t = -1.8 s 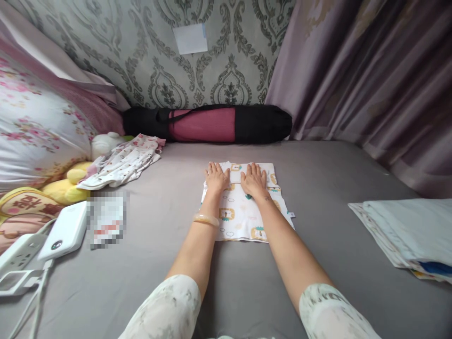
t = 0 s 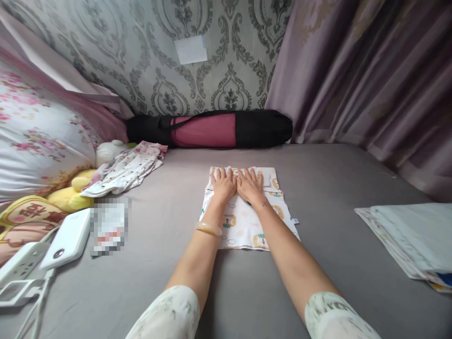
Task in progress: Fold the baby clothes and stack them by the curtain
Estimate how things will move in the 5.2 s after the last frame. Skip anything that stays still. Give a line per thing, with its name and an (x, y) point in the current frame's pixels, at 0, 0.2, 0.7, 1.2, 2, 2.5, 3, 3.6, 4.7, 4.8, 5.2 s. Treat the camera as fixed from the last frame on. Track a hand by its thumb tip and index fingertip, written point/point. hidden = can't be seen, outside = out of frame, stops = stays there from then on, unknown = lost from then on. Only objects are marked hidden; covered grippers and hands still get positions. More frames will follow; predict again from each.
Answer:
left hand: (235, 177)/(230, 170) (235, 177)/(230, 170) (235, 177)/(230, 170) (235, 175)/(230, 170) (231, 178)/(224, 168) (230, 177)/(223, 168) (231, 191)/(227, 179) (238, 198)/(238, 185) (206, 250)/(212, 245) (207, 247)/(211, 244) (201, 242)/(212, 238)
right hand: (239, 178)/(239, 171) (239, 179)/(238, 171) (239, 179)/(238, 172) (240, 176)/(240, 169) (245, 179)/(254, 164) (245, 177)/(257, 167) unknown

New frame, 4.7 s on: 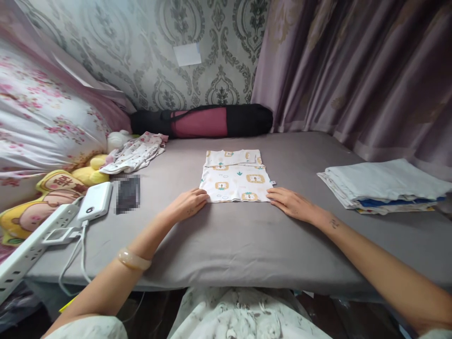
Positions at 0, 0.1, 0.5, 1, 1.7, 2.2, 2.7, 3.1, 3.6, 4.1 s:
white baby garment with lion print: (235, 176) (235, 176) (237, 176) (235, 174) (237, 177) (237, 171) (236, 166) stops
left hand: (207, 201)/(211, 201) (207, 200)/(210, 201) (202, 198)/(211, 197) (201, 192)/(209, 189) (199, 198)/(208, 195) unknown
right hand: (272, 202)/(264, 198) (273, 201)/(264, 199) (278, 198)/(263, 197) (273, 192)/(265, 191) (286, 194)/(272, 194) (270, 164)/(266, 162) (262, 153)/(261, 152) (262, 153)/(264, 154) (264, 152)/(265, 162) (262, 166)/(267, 166)

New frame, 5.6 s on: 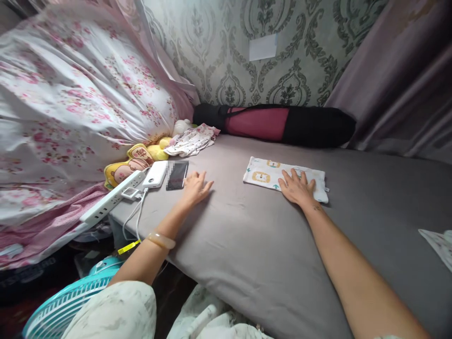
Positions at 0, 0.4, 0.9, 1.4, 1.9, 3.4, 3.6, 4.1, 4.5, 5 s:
left hand: (212, 182)/(206, 173) (190, 180)/(181, 180) (239, 177)/(232, 174) (277, 172)/(279, 166) (280, 173)/(278, 166) (263, 167)/(255, 161) (262, 167)/(254, 162) (266, 166)/(261, 163) (263, 164)/(262, 163) (258, 163)/(261, 159)
right hand: (280, 179)/(283, 172) (281, 178)/(283, 172) (273, 176)/(275, 170) (282, 174)/(281, 166) (283, 175)/(281, 167) (306, 176)/(314, 172) (305, 177)/(314, 173) (300, 175)/(305, 170) (290, 172)/(294, 167) (278, 170)/(281, 164)

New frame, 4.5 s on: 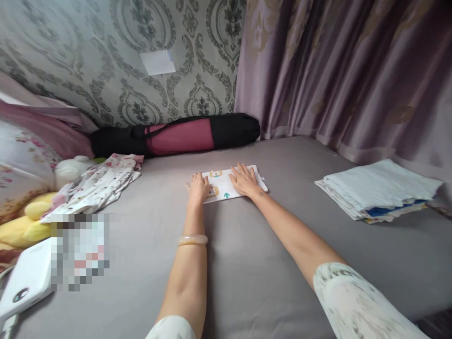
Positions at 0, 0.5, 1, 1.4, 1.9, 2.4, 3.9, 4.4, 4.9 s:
left hand: (206, 178)/(205, 176) (201, 179)/(202, 172) (194, 177)/(196, 170) (190, 176)/(193, 171) (180, 178)/(183, 172) (180, 176)/(183, 170) (219, 179)/(209, 173) (212, 177)/(201, 174) (211, 179)/(200, 176)
right hand: (232, 176)/(233, 168) (221, 178)/(222, 171) (212, 182)/(213, 173) (205, 183)/(208, 175) (198, 184)/(200, 176) (190, 190)/(189, 179) (233, 178)/(231, 170) (240, 174)/(240, 166) (243, 174)/(248, 168)

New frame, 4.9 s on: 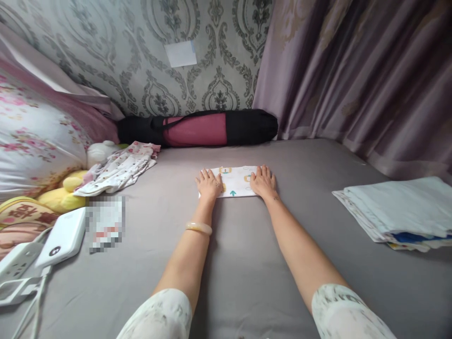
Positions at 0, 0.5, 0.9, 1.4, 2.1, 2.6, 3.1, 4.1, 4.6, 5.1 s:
left hand: (219, 174)/(210, 171) (211, 172)/(211, 171) (211, 173)/(211, 172) (210, 166)/(211, 164) (204, 179)/(209, 178) (208, 207)/(212, 207) (234, 185)/(232, 176) (235, 185)/(226, 177) (226, 182)/(214, 176) (218, 181)/(208, 176)
right hand: (253, 173)/(259, 167) (258, 167)/(257, 168) (257, 169)/(256, 167) (262, 164)/(259, 163) (272, 177)/(264, 175) (277, 203)/(264, 200) (239, 184)/(236, 174) (240, 185)/(240, 176) (246, 182)/(250, 173) (256, 179)/(263, 173)

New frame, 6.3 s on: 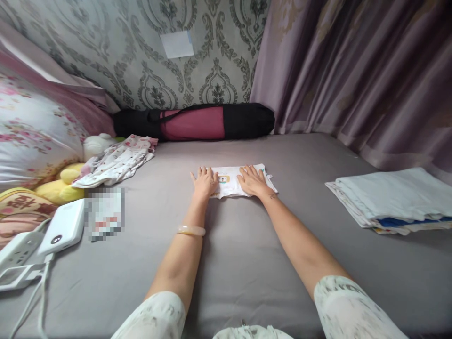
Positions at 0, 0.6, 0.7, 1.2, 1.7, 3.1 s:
left hand: (216, 174)/(212, 170) (207, 169)/(209, 164) (205, 169)/(207, 162) (194, 168)/(198, 160) (191, 168)/(194, 160) (227, 178)/(226, 173)
right hand: (239, 176)/(241, 169) (227, 177)/(230, 169) (225, 176)/(228, 169) (216, 177)/(219, 169) (207, 178)/(211, 170) (230, 179)/(228, 170)

